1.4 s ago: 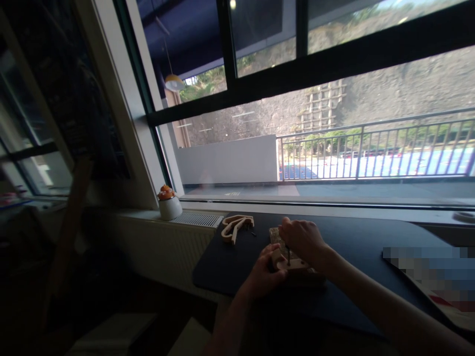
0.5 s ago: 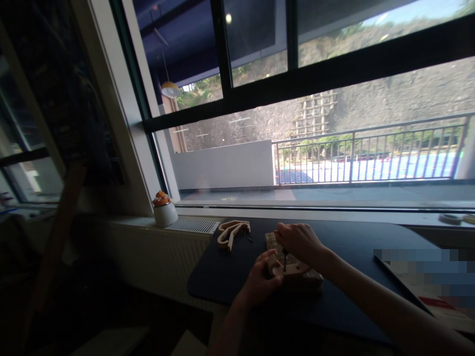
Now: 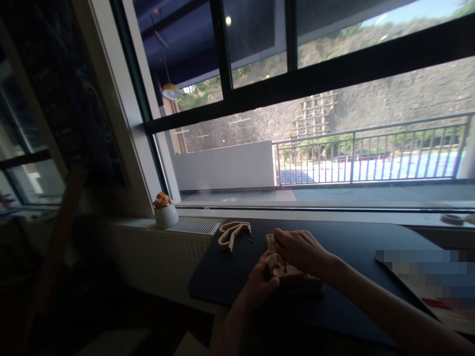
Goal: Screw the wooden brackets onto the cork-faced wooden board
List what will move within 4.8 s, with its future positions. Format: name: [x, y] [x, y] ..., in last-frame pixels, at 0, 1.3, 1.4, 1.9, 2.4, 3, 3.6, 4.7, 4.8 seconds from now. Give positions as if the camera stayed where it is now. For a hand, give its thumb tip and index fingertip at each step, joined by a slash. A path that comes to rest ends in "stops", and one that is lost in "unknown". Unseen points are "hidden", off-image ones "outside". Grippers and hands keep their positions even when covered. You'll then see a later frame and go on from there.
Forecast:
small black screwdriver: [284, 259] [284, 260] [284, 262] [286, 257] [287, 247] [284, 247] [286, 246] [285, 255] [285, 255]
left hand: [276, 281]/[280, 258] [287, 289]/[281, 265] [288, 289]/[281, 266] [288, 273]/[283, 263] [289, 271]/[288, 270] [288, 270]/[287, 268] [288, 270]/[287, 268] [288, 284]/[286, 267] [288, 283]/[286, 269]
right hand: [276, 240]/[280, 245] [273, 243]/[280, 246] [273, 243]/[280, 247] [277, 237]/[283, 241] [291, 247]/[285, 233] [306, 288]/[305, 276] [306, 286]/[301, 276] [284, 243]/[273, 239] [284, 243]/[274, 240]

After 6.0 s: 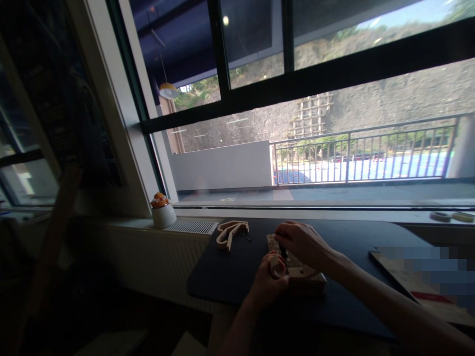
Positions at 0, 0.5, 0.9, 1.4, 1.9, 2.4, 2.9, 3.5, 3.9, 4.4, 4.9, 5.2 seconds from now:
right hand: [278, 236]/[277, 239] [285, 242]/[275, 240] [281, 237]/[276, 237] [284, 242]/[288, 249] [277, 238]/[281, 236] [276, 240]/[283, 245] unknown

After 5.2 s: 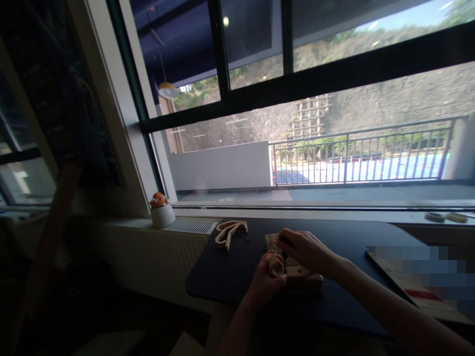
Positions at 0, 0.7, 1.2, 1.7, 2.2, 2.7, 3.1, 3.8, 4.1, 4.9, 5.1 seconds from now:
right hand: [278, 241]/[282, 246] [279, 241]/[275, 244] [279, 244]/[274, 248] [276, 237]/[278, 243] [276, 244]/[277, 250] [278, 233]/[285, 242] [278, 238]/[281, 243] [271, 242]/[277, 247] [273, 235]/[278, 237] [270, 236]/[275, 241] [273, 235]/[278, 236]

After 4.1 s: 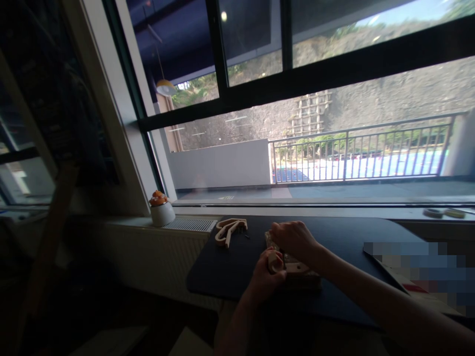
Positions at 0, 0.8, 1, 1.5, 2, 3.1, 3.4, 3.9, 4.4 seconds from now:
right hand: [271, 232]/[276, 234] [269, 233]/[274, 238] [271, 232]/[277, 233] [277, 237]/[281, 239] [276, 232]/[280, 235] [277, 232]/[280, 236] [279, 241]/[278, 248] [273, 234]/[277, 237] [277, 240]/[276, 246]

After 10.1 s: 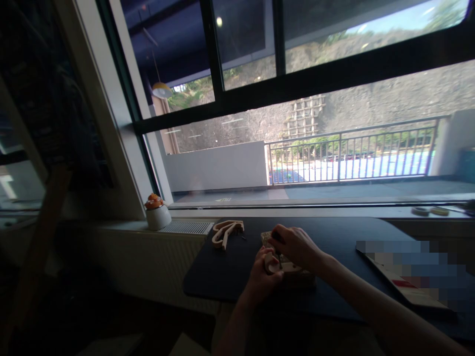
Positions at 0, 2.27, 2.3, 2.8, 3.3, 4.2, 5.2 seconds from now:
right hand: [270, 238]/[273, 237] [275, 246]/[274, 248] [275, 247]/[273, 248] [271, 234]/[277, 241] [272, 239]/[275, 245] [271, 240]/[273, 232] [276, 232]/[279, 236]

